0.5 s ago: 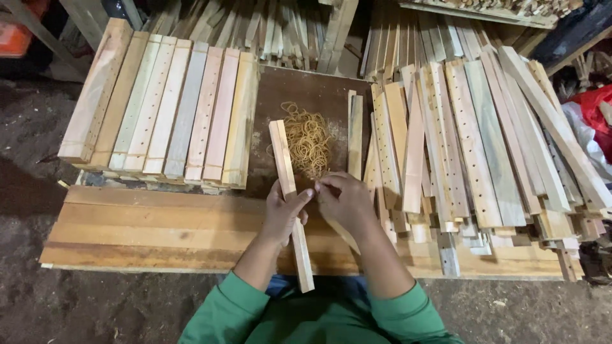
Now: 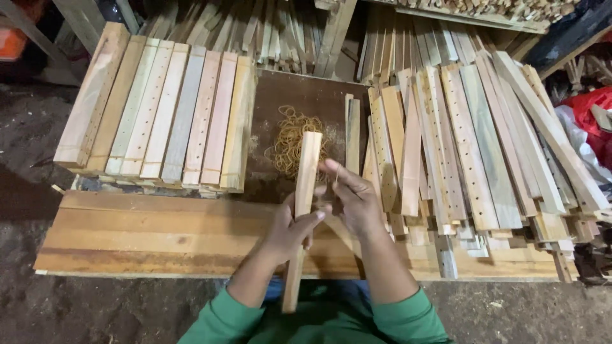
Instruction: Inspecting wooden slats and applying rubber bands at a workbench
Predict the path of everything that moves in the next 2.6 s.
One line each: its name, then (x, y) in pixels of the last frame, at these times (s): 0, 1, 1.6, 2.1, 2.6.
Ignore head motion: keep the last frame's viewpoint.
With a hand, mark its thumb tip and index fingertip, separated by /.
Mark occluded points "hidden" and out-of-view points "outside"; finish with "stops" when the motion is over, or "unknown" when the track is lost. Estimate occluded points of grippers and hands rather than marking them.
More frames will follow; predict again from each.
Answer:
bundle of pale wooden slats: (302, 218) (309, 240) (307, 225) (308, 231) (316, 236)
tan rubber band: (334, 182) (345, 169) (342, 170) (348, 156) (344, 176)
left hand: (324, 210)/(312, 190) (327, 229)/(314, 247) (318, 219)/(306, 214) (324, 227)/(304, 240) (329, 236)/(319, 254)
right hand: (334, 183)/(329, 159) (351, 167)/(338, 170) (383, 171)/(376, 156) (342, 164)/(342, 146) (345, 182)/(330, 166)

